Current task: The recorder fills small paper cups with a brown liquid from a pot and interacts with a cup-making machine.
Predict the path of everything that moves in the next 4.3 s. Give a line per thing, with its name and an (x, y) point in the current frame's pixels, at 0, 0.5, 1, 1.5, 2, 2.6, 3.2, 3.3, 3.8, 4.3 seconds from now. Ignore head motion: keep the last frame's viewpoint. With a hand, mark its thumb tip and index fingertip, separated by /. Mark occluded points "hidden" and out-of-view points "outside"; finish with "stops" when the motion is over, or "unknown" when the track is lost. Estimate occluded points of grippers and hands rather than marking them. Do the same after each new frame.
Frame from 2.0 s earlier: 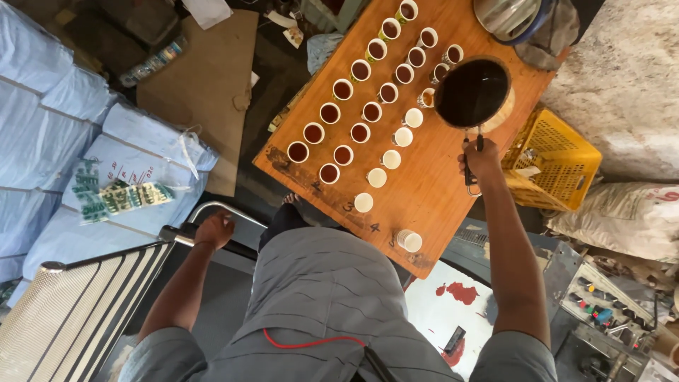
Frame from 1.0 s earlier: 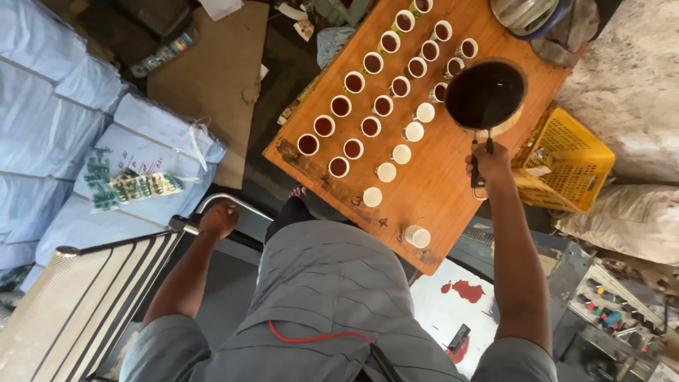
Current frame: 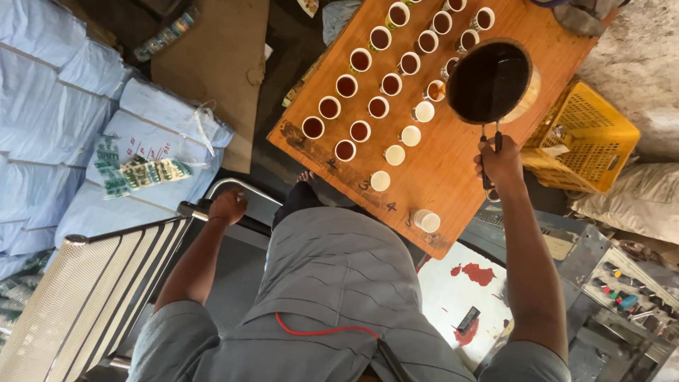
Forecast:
stained metal saucepan: (492, 83) (493, 84) (480, 100) (476, 101) (478, 102) (474, 121) (458, 133) stops
left hand: (245, 202)/(242, 191) (236, 213)/(229, 207) (249, 228)/(237, 208) (238, 236)/(214, 206) (239, 233)/(199, 204) (236, 231)/(202, 209) stops
right hand: (481, 144)/(485, 145) (483, 143)/(484, 147) (472, 162)/(476, 163) (469, 165)/(475, 163) (471, 166)/(474, 165) (467, 184)/(469, 183) (454, 194)/(460, 191) stops

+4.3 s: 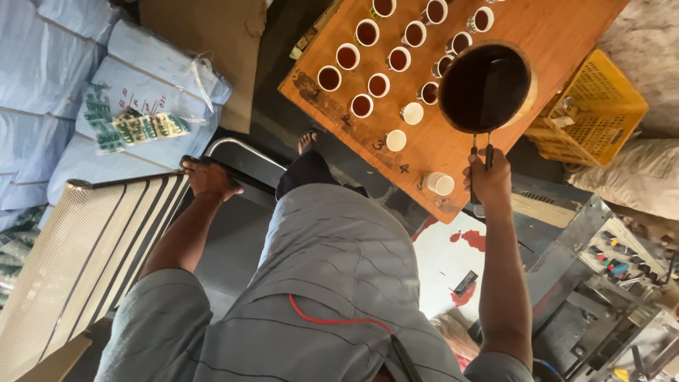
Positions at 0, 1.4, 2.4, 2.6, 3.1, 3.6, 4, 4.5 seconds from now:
stained metal saucepan: (487, 88) (469, 109) (460, 121) (453, 130) (448, 138) (448, 135) (448, 134) (464, 131)
right hand: (473, 157)/(477, 155) (455, 178)/(462, 173) (448, 190)/(453, 186) (445, 199)/(448, 194) (439, 210)/(444, 206) (441, 209)/(447, 204) (443, 208)/(448, 205) (468, 200)/(467, 198)

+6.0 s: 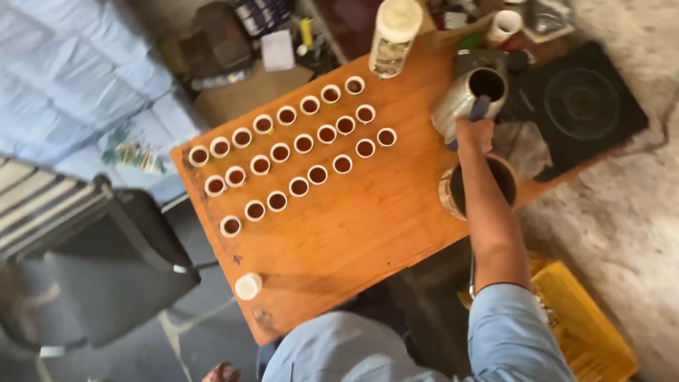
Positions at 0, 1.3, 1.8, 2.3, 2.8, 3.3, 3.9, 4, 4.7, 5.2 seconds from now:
steel kettle with blue handle: (469, 104) (564, 205) (570, 195) (581, 170) (568, 179) (582, 148) (459, 95) (454, 100) (466, 92) (466, 92)
left hand: (241, 369)/(225, 359) (306, 360)/(303, 360) (478, 278)/(466, 290) (466, 275)/(463, 278) (343, 305)/(337, 302) outside (263, 321)/(221, 320) (259, 304)/(217, 299) (273, 293)/(265, 267) (272, 288)/(258, 260)
right hand: (456, 114)/(472, 117) (584, 203)/(583, 187) (575, 192)/(566, 179) (589, 191)/(582, 179) (591, 194)/(592, 181) (635, 156)/(642, 143) (454, 83)/(454, 74) (452, 88)/(455, 87) (259, 298)/(250, 267) (533, 172)/(558, 169)

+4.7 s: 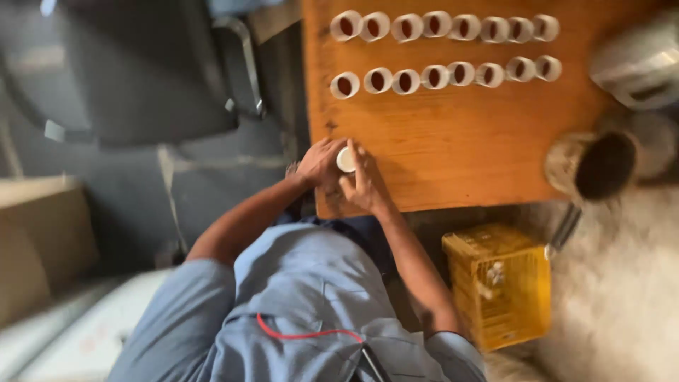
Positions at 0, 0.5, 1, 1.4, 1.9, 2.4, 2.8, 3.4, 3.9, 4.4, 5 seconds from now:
grey wiping cloth: (651, 143) (651, 143) (669, 144) (590, 153) (461, 125) (356, 154) (487, 162) (550, 147) stops
stack of white paper cups: (347, 159) (354, 157) (344, 156) (306, 145) (225, 137) (244, 132) (296, 151) (378, 161) (364, 171) (393, 168) (418, 167)
left hand: (347, 174)/(351, 146) (351, 170)/(348, 135) (342, 167)/(331, 138) (305, 157)/(298, 127) (236, 153)/(224, 119) (254, 150)/(252, 117) (292, 167)/(301, 135) (366, 173)/(373, 145) (346, 177)/(358, 159) (347, 171)/(358, 150) (348, 165)/(355, 142)
right hand: (348, 175)/(356, 141) (654, 172)/(677, 178) (676, 135)/outside (637, 148)/(655, 141) (471, 107)/(492, 101) (347, 142)/(367, 130) (478, 151)/(500, 142) (494, 125)/(520, 104) (349, 177)/(372, 157) (376, 167)/(402, 158) (404, 162)/(430, 155)

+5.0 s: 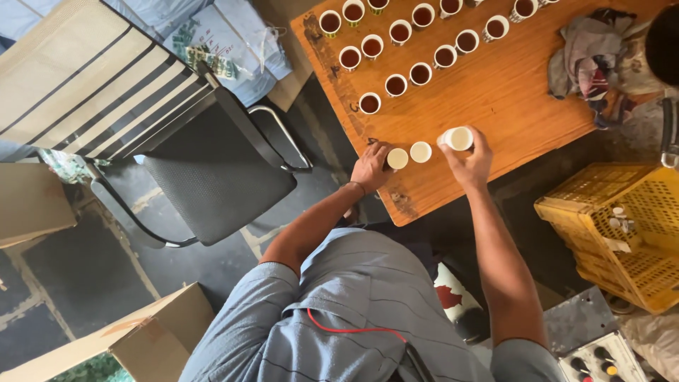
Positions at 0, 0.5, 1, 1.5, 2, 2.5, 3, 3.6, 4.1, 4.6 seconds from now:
stained metal saucepan: (656, 55) (656, 55) (656, 55) (656, 55) (656, 55) (656, 55) (656, 55) (656, 55) (656, 55) (670, 71)
grey wiping cloth: (589, 66) (589, 66) (589, 66) (589, 66) (589, 66) (589, 66) (587, 48) outside (608, 11) (608, 11)
stack of white paper cups: (458, 139) (477, 127) (500, 112) (505, 114) (541, 99) (574, 94) (572, 117) (577, 85) hidden hidden
left hand: (396, 170)/(393, 148) (392, 176)/(394, 148) (346, 181)/(339, 157) (315, 189)/(307, 172) (310, 189)/(302, 173) (371, 155)/(370, 142) (566, 55)/(586, 42) outside (591, 38)/(618, 4) (436, 108)/(438, 97)
right hand: (445, 143)/(467, 125) (464, 130)/(487, 114) (487, 115)/(513, 98) (489, 116)/(510, 102) (523, 102)/(546, 87) (554, 105)/(583, 83) (558, 123)/(586, 106) (558, 96)/(584, 71) (645, 102)/outside (637, 115)/(633, 120)

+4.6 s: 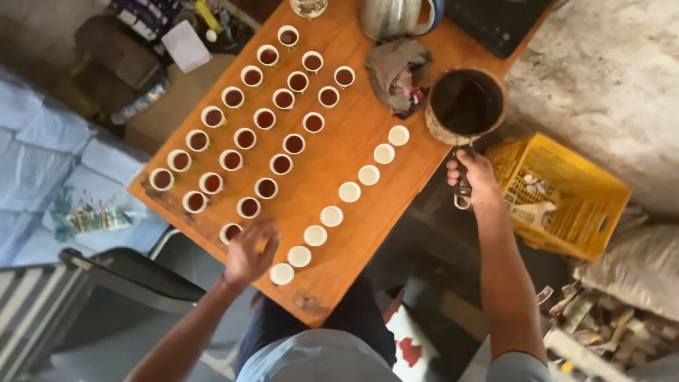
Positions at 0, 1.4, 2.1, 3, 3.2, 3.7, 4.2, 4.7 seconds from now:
stained metal saucepan: (466, 106) (452, 185) (449, 167) (438, 155) stops
right hand: (460, 151)/(461, 154) (419, 216)/(413, 220) (426, 193)/(422, 196) (419, 184)/(418, 188) (418, 184)/(416, 189) (417, 183)/(416, 186) (418, 182)/(417, 185) (423, 184)/(423, 187)

